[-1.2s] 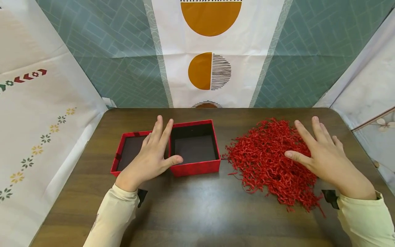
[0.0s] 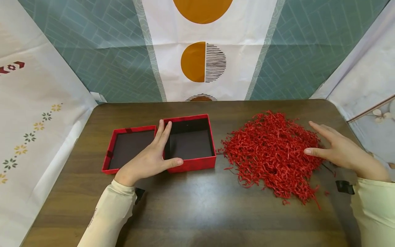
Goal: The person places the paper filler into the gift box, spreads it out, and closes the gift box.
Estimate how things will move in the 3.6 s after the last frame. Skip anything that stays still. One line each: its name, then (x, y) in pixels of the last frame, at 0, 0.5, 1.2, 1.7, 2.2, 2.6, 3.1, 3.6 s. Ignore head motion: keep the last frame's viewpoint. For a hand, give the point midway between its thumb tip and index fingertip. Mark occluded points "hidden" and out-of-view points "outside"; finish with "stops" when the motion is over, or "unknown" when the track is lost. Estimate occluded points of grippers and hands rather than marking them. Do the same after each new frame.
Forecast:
red shredded paper filler: (272, 154) (272, 154) (274, 154) (280, 155) (281, 152) (286, 151) (292, 143) (300, 136)
right hand: (305, 136) (294, 144) (305, 143) (315, 138) (320, 134) (330, 128) (344, 113) (347, 100)

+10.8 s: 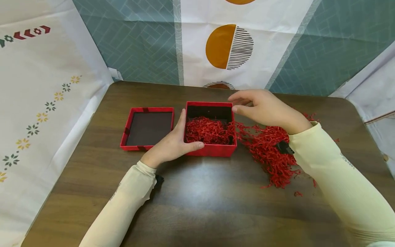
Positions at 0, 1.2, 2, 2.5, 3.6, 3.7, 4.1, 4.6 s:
red shredded paper filler: (209, 131) (209, 131) (280, 140) (276, 138) (263, 108) (250, 100) (206, 114) (206, 122)
right hand: (228, 107) (269, 146) (278, 135) (278, 137) (259, 94) (245, 87) (209, 106) (206, 115)

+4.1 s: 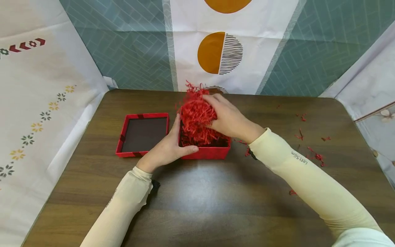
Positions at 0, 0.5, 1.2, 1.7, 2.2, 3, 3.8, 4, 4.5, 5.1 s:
red shredded paper filler: (199, 118) (198, 125) (189, 132) (193, 132) (197, 133) (191, 134) (201, 133) stops
right hand: (201, 110) (199, 118) (187, 141) (190, 129) (195, 117) (195, 136) (226, 113) (235, 130) (228, 131) (208, 117)

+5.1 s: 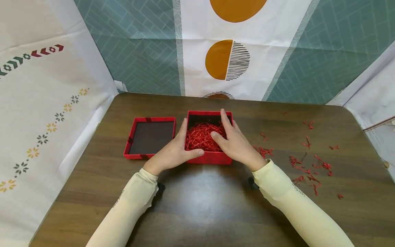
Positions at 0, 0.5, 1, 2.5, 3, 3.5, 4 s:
right hand: (215, 121) (225, 119) (226, 149) (230, 157) (221, 138) (195, 135) (202, 141)

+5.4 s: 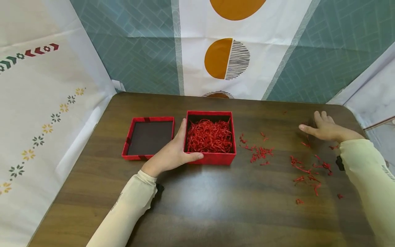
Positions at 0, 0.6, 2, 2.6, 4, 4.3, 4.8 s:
right hand: (308, 118) (276, 133) (323, 141) (296, 147) (305, 165) (287, 153) (302, 176)

